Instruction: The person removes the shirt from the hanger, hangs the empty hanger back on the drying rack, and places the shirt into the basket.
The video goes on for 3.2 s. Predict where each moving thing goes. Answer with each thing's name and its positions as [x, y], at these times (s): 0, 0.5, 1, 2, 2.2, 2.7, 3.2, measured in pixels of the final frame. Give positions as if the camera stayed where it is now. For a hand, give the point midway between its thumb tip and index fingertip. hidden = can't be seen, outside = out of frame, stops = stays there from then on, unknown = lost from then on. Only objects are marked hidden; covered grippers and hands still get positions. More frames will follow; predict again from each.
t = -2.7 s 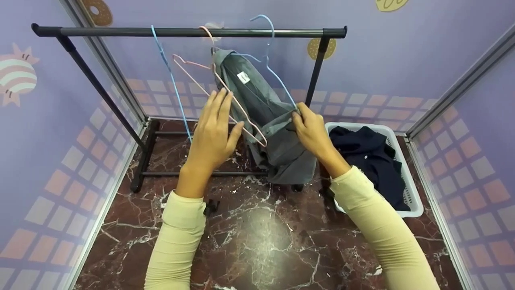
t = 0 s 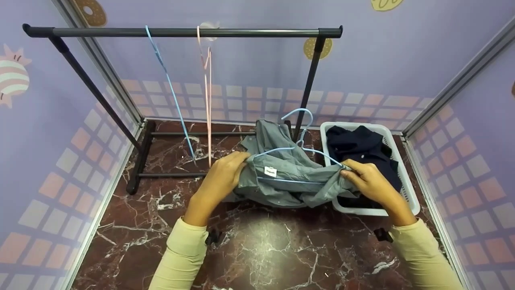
gray shirt: [286, 173] [285, 171] [287, 172] [279, 167] [275, 170] [271, 176] [271, 176]
light blue hanger: [298, 161] [293, 159] [291, 162] [266, 147] [265, 148] [265, 149] [275, 151]
left hand: [247, 157] [263, 147] [275, 147] [247, 132] [246, 129] [250, 133] [258, 134]
right hand: [337, 170] [330, 169] [324, 171] [333, 160] [323, 167] [310, 174] [311, 163]

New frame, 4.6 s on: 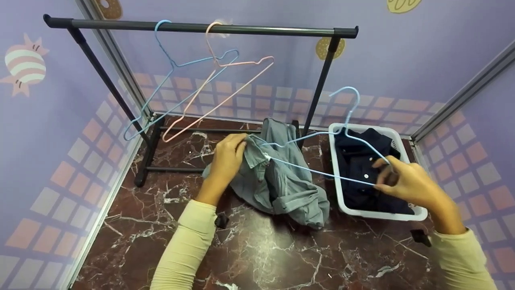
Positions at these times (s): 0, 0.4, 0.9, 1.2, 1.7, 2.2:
light blue hanger: [334, 149] [346, 146] [336, 144] [328, 145] [324, 146] [323, 142]
left hand: [244, 134] [246, 140] [270, 160] [287, 175] [294, 187] [275, 154]
right hand: [371, 175] [381, 178] [364, 174] [355, 176] [349, 176] [352, 169]

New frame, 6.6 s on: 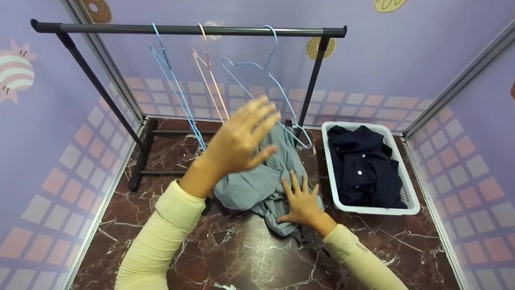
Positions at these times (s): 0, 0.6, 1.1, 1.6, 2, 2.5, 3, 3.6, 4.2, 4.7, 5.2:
gray shirt: [270, 181] [270, 181] [269, 186] [270, 190] [268, 196] [264, 202] [266, 202] [275, 201] [295, 200] [341, 178] [392, 151]
left hand: [277, 127] [292, 161] [304, 163] [282, 164] [269, 175] [251, 192] [251, 191] [257, 179] [282, 179] [325, 160] [371, 133]
right hand: [277, 196] [280, 202] [279, 207] [283, 199] [287, 200] [294, 197] [295, 187] [298, 181] [309, 178] [361, 157] [415, 129]

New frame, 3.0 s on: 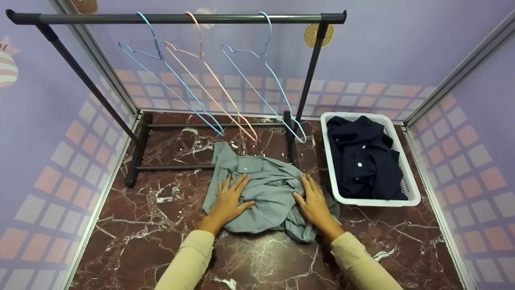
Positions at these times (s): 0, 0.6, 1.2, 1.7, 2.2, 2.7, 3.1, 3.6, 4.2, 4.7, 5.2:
gray shirt: [266, 196] [274, 195] [294, 194] [341, 171] [393, 143] [387, 138] [366, 154] stops
left hand: [250, 185] [255, 173] [280, 172] [324, 154] [372, 126] [369, 119] [355, 135] [344, 141] [283, 141] [250, 150] [242, 149]
right hand: [294, 180] [297, 174] [308, 170] [361, 149] [418, 120] [399, 110] [374, 128] [351, 137] [342, 145] [334, 160] [333, 163]

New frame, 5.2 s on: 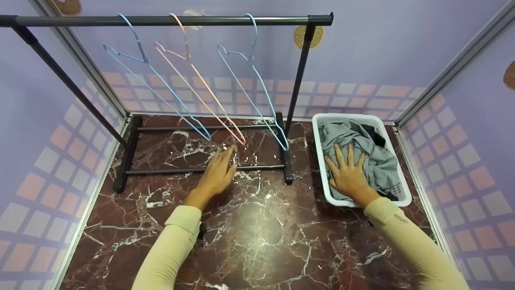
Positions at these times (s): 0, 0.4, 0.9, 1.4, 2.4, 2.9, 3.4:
left hand: [233, 152] [228, 152] [229, 154] [225, 156] [220, 161] [224, 161] [228, 161]
right hand: [325, 164] [338, 162] [348, 170] [349, 168] [366, 152] [324, 138] [319, 146]

